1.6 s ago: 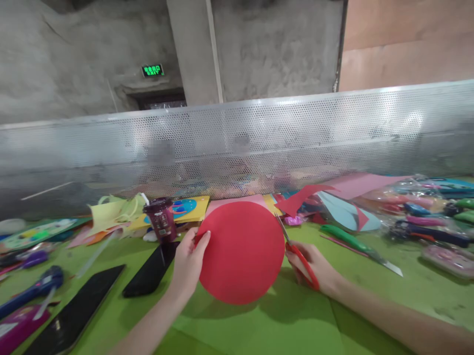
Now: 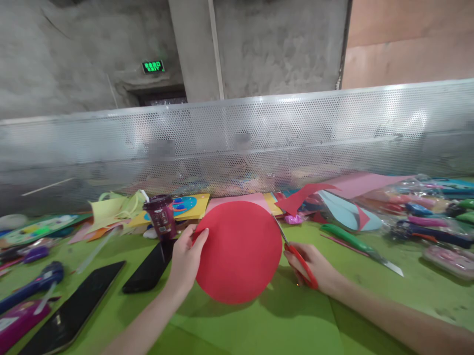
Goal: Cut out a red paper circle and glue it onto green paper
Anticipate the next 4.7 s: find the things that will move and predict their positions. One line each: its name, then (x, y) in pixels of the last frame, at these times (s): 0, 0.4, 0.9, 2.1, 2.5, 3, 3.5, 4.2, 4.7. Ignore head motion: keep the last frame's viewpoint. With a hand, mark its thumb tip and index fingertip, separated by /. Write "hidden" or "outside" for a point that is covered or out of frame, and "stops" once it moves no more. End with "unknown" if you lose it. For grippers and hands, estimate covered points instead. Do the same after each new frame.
red-handled scissors: (290, 248) (289, 248) (290, 247) (289, 248) (289, 247) (289, 247) (289, 247) (301, 242) (302, 264)
right hand: (281, 254)/(293, 264) (281, 253)/(293, 264) (283, 252)/(295, 263) (282, 250)/(293, 264) (282, 251)/(294, 265) (282, 252)/(293, 264) (283, 251)/(293, 265) (290, 248)/(295, 254) (293, 269)/(284, 257)

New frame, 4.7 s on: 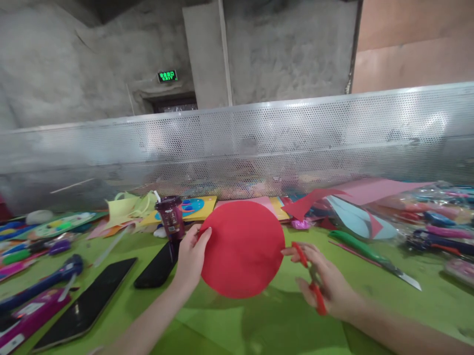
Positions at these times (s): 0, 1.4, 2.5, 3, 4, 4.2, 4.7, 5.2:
red paper circle: (242, 248) (254, 281) (253, 244) stops
red-handled scissors: (309, 270) (310, 249) (303, 245) (301, 249) stops
right hand: (299, 275)/(290, 262) (289, 250)/(300, 251) (294, 249)/(299, 259) (292, 254)/(297, 262) (292, 256)/(296, 264) stops

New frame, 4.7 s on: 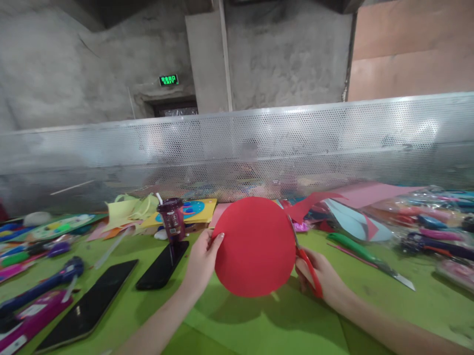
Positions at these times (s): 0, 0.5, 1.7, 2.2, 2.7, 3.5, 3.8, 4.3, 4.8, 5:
red paper circle: (255, 247) (253, 246) (252, 249) (253, 250) (254, 250) (250, 252) (253, 278) (256, 293) (262, 310) (263, 310)
red-handled scissors: (299, 250) (298, 250) (298, 250) (299, 250) (298, 250) (310, 237) (311, 249) (309, 261) (311, 269) (311, 270)
left hand: (223, 233)/(223, 239) (221, 233)/(221, 239) (222, 232)/(222, 238) (223, 233)/(224, 238) (223, 232)/(224, 238) (223, 230)/(226, 232) (230, 237)/(235, 235) (237, 245)/(240, 250) (243, 258)/(245, 264) (244, 258)/(245, 264)
right hand: (292, 256)/(296, 267) (291, 256)/(294, 267) (291, 256)/(295, 266) (290, 256)/(294, 266) (290, 255)/(293, 266) (301, 247)/(309, 253) (303, 256)/(313, 263) (303, 265)/(315, 269) (311, 277)/(321, 275) (313, 280)/(319, 279)

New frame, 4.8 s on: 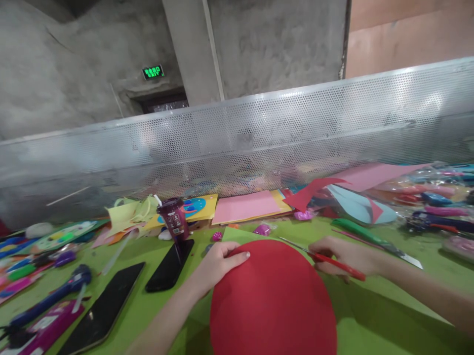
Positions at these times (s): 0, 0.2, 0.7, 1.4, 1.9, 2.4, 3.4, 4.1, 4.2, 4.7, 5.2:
red paper circle: (273, 302) (274, 302) (274, 305) (275, 306) (275, 307) (273, 308) (276, 313) stops
red-handled scissors: (318, 257) (319, 259) (318, 260) (317, 261) (316, 261) (317, 262) (319, 266) stops
left hand: (250, 253)/(252, 258) (250, 253)/(252, 258) (253, 256)/(252, 265) (252, 256)/(251, 266) (252, 256)/(252, 265) (252, 257)/(251, 265) (256, 263)/(252, 273) stops
right hand: (320, 266)/(330, 263) (321, 268)/(328, 267) (321, 270)/(328, 269) (322, 271)/(328, 270) (322, 269)/(328, 270) (322, 270)/(330, 271) (325, 272)/(331, 273) stops

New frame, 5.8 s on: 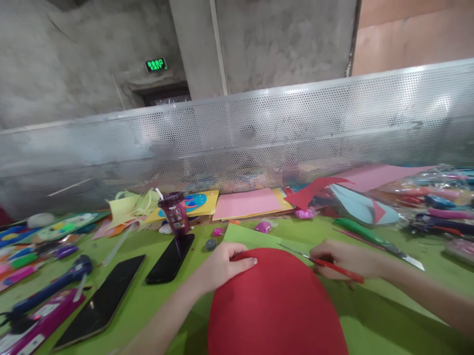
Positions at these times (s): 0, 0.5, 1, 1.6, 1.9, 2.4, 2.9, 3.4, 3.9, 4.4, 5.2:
red paper circle: (275, 309) (266, 277) (267, 277) (274, 295) (275, 299) (274, 300) (275, 300) stops
red-handled scissors: (318, 261) (319, 243) (318, 237) (319, 252) (319, 256) (319, 258) (319, 258) (318, 257) (317, 257) (318, 258) (319, 261)
left hand: (258, 258)/(255, 269) (239, 231)/(244, 229) (240, 232)/(246, 232) (249, 245)/(250, 253) (253, 251)/(254, 257) (253, 251)/(254, 257) (254, 251)/(255, 258) (253, 251)/(254, 258) (253, 251)/(254, 258) (254, 253)/(253, 262) (254, 253)/(253, 262)
right hand: (324, 269)/(335, 269) (315, 251)/(318, 258) (312, 244)/(321, 252) (323, 262)/(328, 264) (324, 267)/(330, 264) (325, 267)/(329, 266) (325, 267)/(331, 266) (324, 266)/(331, 267) (323, 266)/(331, 267) (322, 266)/(333, 265) (326, 268)/(334, 268)

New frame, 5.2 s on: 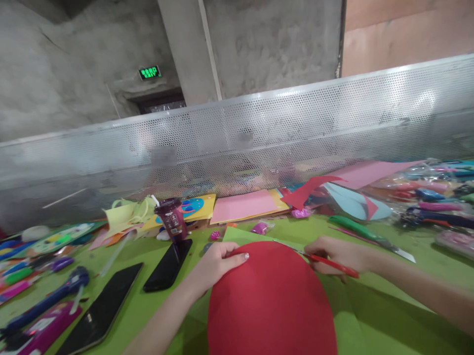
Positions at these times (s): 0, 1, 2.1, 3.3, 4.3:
left hand: (249, 254)/(249, 264) (252, 259)/(248, 269) (252, 259)/(248, 269) (255, 264)/(251, 273) (253, 262)/(247, 272)

